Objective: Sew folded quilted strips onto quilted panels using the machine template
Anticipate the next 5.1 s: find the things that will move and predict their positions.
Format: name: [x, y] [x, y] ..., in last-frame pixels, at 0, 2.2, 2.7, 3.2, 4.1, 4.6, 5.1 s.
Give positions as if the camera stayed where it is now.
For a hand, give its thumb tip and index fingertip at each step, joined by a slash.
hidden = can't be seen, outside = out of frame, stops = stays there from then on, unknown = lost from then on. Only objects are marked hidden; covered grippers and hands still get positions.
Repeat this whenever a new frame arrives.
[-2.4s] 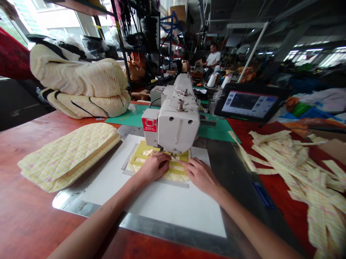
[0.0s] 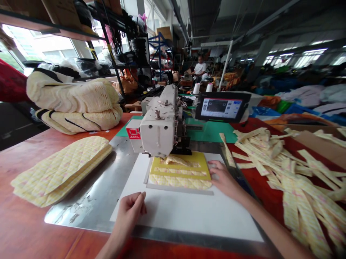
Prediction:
yellow quilted panel: [62, 165] [65, 161] [118, 211] [169, 220] [181, 172] stops
left hand: [148, 190]/[142, 213] [70, 174]/[70, 171] [120, 256]/[129, 243] unknown

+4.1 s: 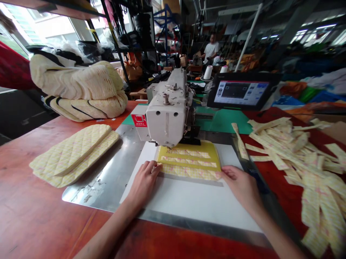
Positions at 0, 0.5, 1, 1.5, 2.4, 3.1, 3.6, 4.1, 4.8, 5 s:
yellow fabric strip: [240, 141] [240, 141] [240, 141] [240, 141] [240, 141] [240, 141] [240, 142] [187, 204] [189, 219] [189, 220]
left hand: [157, 171]/[164, 167] [154, 174]/[159, 170] [157, 175]/[159, 171] [157, 175]/[159, 174] [157, 175]/[159, 172] [161, 177]/[163, 174] [178, 195]/[182, 193] [179, 161]/[187, 165] [186, 180]/[185, 178] [186, 180]/[184, 181]
right hand: [218, 171]/[220, 172] [219, 171]/[223, 175] [218, 171]/[223, 175] [220, 173]/[223, 175] [221, 173]/[223, 175] [236, 166]/[234, 168] [241, 149]/[240, 148] [195, 228]/[195, 223] [187, 181]/[188, 179] [187, 181]/[189, 180]

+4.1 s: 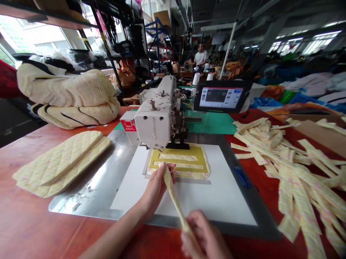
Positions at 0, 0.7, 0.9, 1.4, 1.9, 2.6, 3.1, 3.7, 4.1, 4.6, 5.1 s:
yellow fabric strip: [176, 203] [178, 215] [177, 216] [178, 218] [179, 219] [186, 221] [186, 221] [185, 163] [183, 154] [184, 156] [185, 158]
left hand: [167, 162]/[176, 165] [174, 179]/[174, 178] [174, 179]/[173, 181] [176, 181]/[174, 181] [176, 181]/[175, 178] [177, 180]/[176, 185] [176, 180]/[174, 184] [153, 179]/[158, 187] [144, 176]/[147, 184] [149, 169]/[151, 173] [158, 164]/[163, 158]
right hand: [183, 223]/[184, 220] [175, 180]/[177, 178] [176, 180]/[178, 180] [178, 179]/[179, 181] [176, 178]/[178, 183] [177, 178]/[177, 183] [177, 179]/[177, 182] [170, 159]/[165, 162] [163, 158]/[160, 159] [166, 162]/[156, 158] [166, 164]/[158, 156]

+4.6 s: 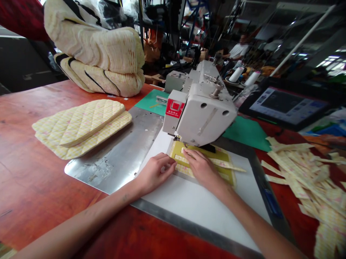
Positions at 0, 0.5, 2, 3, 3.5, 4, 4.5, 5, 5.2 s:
yellow quilted panel: [202, 164] [203, 165] [203, 160] [210, 169] [170, 153] stops
yellow fabric strip: [215, 161] [217, 164] [216, 161] [210, 159] [177, 148] stops
left hand: [176, 164]/[176, 168] [183, 160]/[188, 154] [180, 157]/[183, 156] [182, 164]/[186, 163] [185, 167]/[194, 163] [188, 159]/[187, 157] [188, 160]/[185, 159] [190, 162]/[185, 160] [190, 163]/[186, 160]
right hand: [190, 160]/[180, 152] [190, 162]/[182, 151] [198, 157]/[188, 150] [223, 167]/[211, 163] [205, 162]/[196, 159] [189, 158]/[190, 157] [191, 160]/[190, 158] [195, 160]/[192, 162] [193, 160]/[190, 159]

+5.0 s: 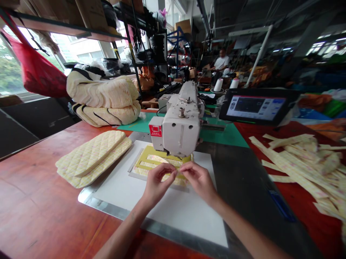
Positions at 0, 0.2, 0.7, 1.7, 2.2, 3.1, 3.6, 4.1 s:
left hand: [178, 172]/[176, 172] [178, 173]/[176, 172] [181, 171]/[180, 172] [178, 168]/[181, 168] [181, 169]/[185, 167] [176, 171]/[186, 168] [171, 168]/[183, 166] [170, 166]/[179, 166]
right hand: [182, 170]/[181, 173] [181, 171]/[180, 170] [183, 171]/[183, 172] [199, 161]/[198, 160] [198, 161]/[197, 161] [191, 168]/[188, 168] [187, 172]/[181, 169] [188, 171]/[181, 168]

